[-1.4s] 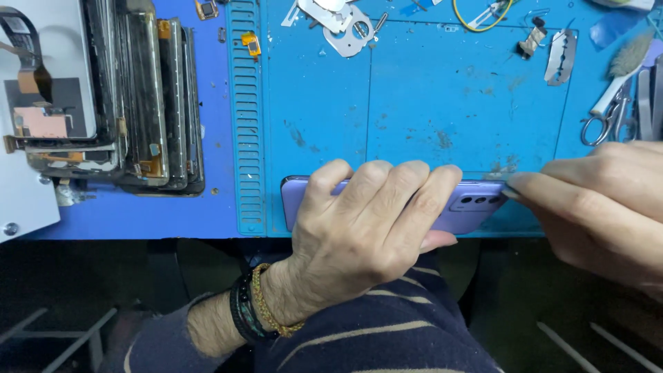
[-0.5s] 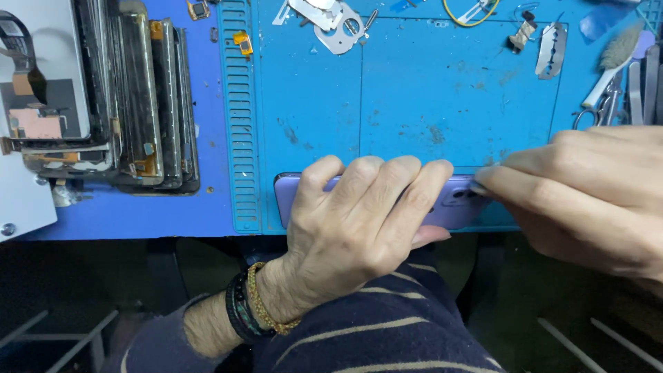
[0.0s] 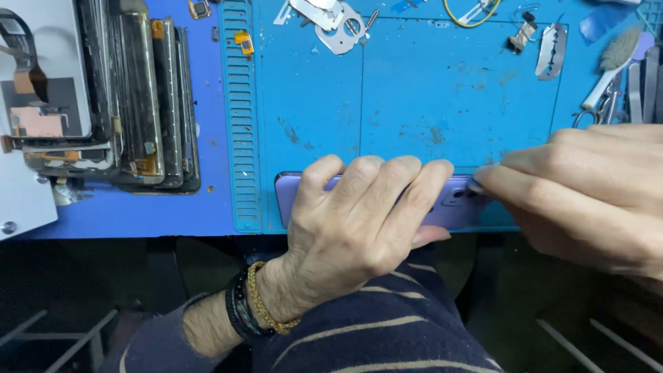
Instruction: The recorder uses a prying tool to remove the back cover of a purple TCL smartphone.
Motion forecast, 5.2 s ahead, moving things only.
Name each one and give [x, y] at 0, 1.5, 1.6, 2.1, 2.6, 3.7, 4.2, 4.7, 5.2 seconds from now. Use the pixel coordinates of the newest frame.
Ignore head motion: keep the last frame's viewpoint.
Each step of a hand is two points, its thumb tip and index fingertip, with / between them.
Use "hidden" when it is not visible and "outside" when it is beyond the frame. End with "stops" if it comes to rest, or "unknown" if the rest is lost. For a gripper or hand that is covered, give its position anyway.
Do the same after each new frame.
small thin prying tool: [474, 186] [481, 183] [509, 185] [513, 186] [508, 187] [476, 188] [485, 194] [475, 199] [483, 195]
left hand: [446, 226]/[440, 164] [442, 239]/[441, 167] [442, 237]/[441, 165] [436, 241]/[439, 174] [436, 234]/[439, 172] [449, 231]/[444, 168] [447, 230]/[446, 168] [455, 226]/[447, 169] [443, 231]/[446, 168]
right hand: [514, 198]/[487, 175] [517, 185]/[490, 169] [527, 189]/[506, 169] [533, 187]/[512, 176] [526, 186]/[508, 170] [518, 197]/[491, 175] [534, 201]/[502, 178] [527, 210]/[487, 184] [532, 209]/[494, 182]

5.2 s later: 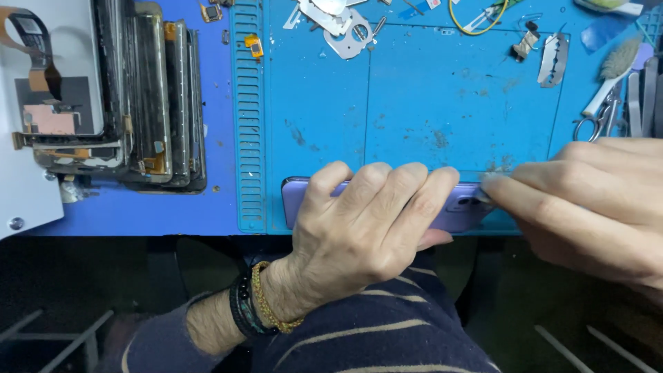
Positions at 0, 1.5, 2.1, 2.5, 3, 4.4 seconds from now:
small thin prying tool: [483, 196] [493, 194] [474, 194] [490, 192] [486, 190] [499, 195]
right hand: [531, 210]/[494, 182] [527, 206]/[491, 179] [512, 198]/[484, 180] [522, 202]/[491, 180] [517, 208]/[484, 179] [516, 193]/[495, 179]

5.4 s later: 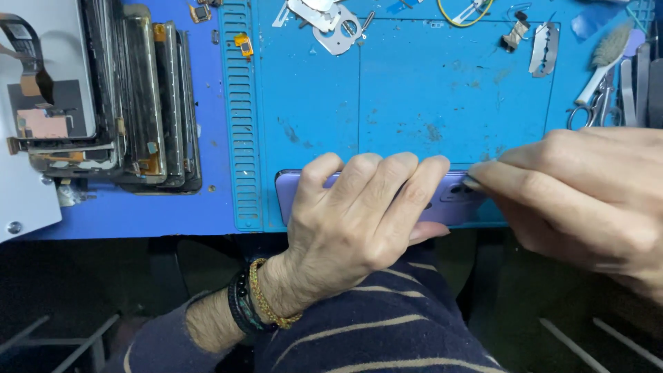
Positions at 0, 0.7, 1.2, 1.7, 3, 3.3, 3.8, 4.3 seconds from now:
small thin prying tool: [471, 183] [492, 186] [507, 183] [497, 187] [488, 185] [483, 191] [488, 186] [479, 187]
right hand: [500, 196]/[477, 173] [517, 186]/[495, 169] [519, 187]/[501, 173] [519, 196]/[492, 174] [515, 198]/[486, 170] [516, 204]/[480, 177] [510, 184]/[487, 167] [508, 186]/[480, 169]

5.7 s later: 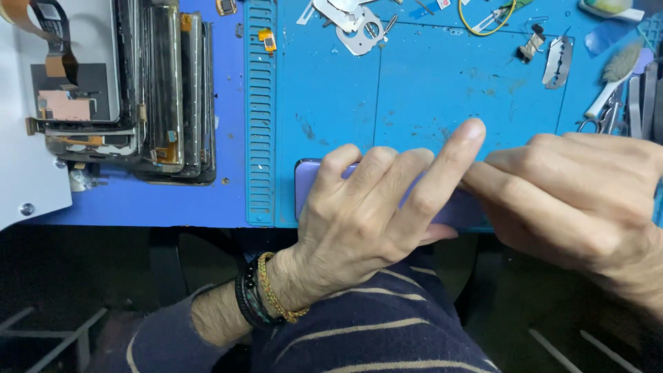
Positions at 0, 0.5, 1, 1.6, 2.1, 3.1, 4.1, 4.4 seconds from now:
left hand: [463, 228]/[476, 138] [468, 226]/[472, 143] [461, 206]/[468, 141] [460, 216]/[465, 138] [460, 220]/[458, 138] [460, 236]/[455, 134] [469, 241]/[465, 137] [471, 241]/[475, 158]
right hand: [497, 180]/[469, 165] [495, 191]/[470, 165] [515, 181]/[498, 168] [499, 186]/[473, 167] [505, 178]/[488, 167] [474, 185]/[469, 159] [512, 187]/[491, 168] [500, 178]/[489, 174]

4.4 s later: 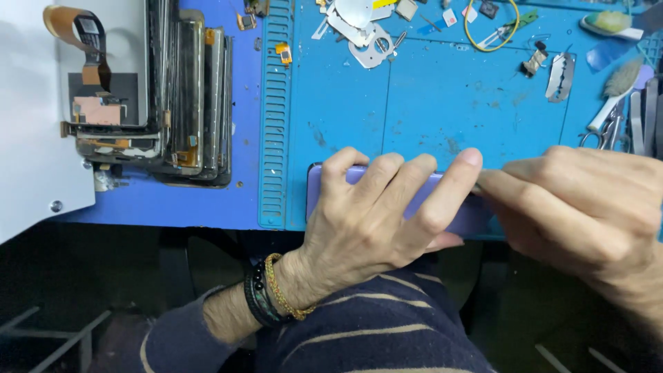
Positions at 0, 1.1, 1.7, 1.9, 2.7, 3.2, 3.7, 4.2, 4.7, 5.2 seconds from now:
purple smartphone: [410, 200] [383, 200] [385, 196] [391, 195] [386, 193] [391, 201] [402, 200] stops
small thin prying tool: [477, 191] [456, 187] [449, 186] [464, 183] [419, 184] [461, 189] [525, 196] [485, 199] [505, 202] [511, 198]
left hand: [467, 238]/[469, 159] [407, 219]/[366, 163] [405, 219]/[369, 181] [404, 217]/[372, 199] [402, 222]/[361, 205] [406, 223]/[364, 209] [418, 222]/[368, 215] [413, 224]/[365, 218] stops
right hand: [495, 180]/[483, 176] [472, 181]/[453, 167] [478, 190]/[457, 170] [487, 193]/[465, 172] [462, 198]/[440, 166] [479, 179]/[462, 170] [542, 195]/[535, 179] [527, 219]/[493, 181] [537, 239]/[496, 189] [534, 207]/[500, 183]

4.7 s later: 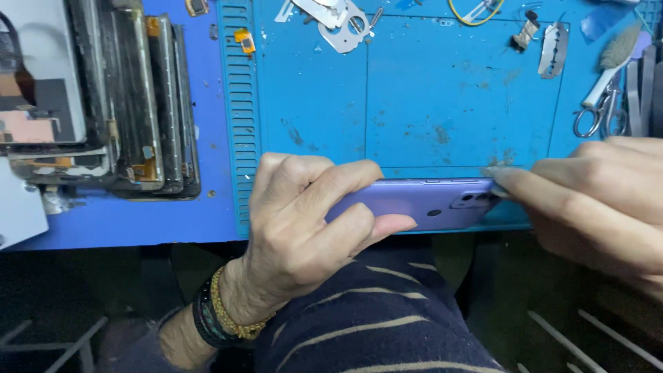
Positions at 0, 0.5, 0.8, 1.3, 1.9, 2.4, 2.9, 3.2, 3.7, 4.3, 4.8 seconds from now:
purple smartphone: [390, 206] [389, 207] [392, 207] [391, 207] [384, 204] [386, 203] [386, 205] [383, 204] [387, 208] [368, 206] [365, 208]
small thin prying tool: [499, 192] [506, 188] [499, 190] [494, 190] [465, 186] [462, 185] [466, 188] [450, 186] [466, 190] [412, 190] [417, 194]
left hand: [407, 229]/[350, 226] [403, 230]/[346, 227] [409, 229]/[349, 229] [408, 230]/[350, 226] [402, 231]/[349, 224] [404, 233]/[347, 228] [405, 232]/[350, 227] [405, 234]/[346, 227] [400, 235]/[351, 226] [394, 230]/[350, 224] [391, 232]/[349, 221]
right hand: [534, 229]/[490, 180] [530, 195]/[494, 173] [534, 206]/[494, 168] [524, 186]/[494, 169] [513, 202]/[480, 173] [505, 205]/[476, 171] [515, 216]/[479, 171] [497, 214]/[465, 170] [496, 185]/[471, 169] [445, 199]/[423, 177] [448, 202]/[426, 188]

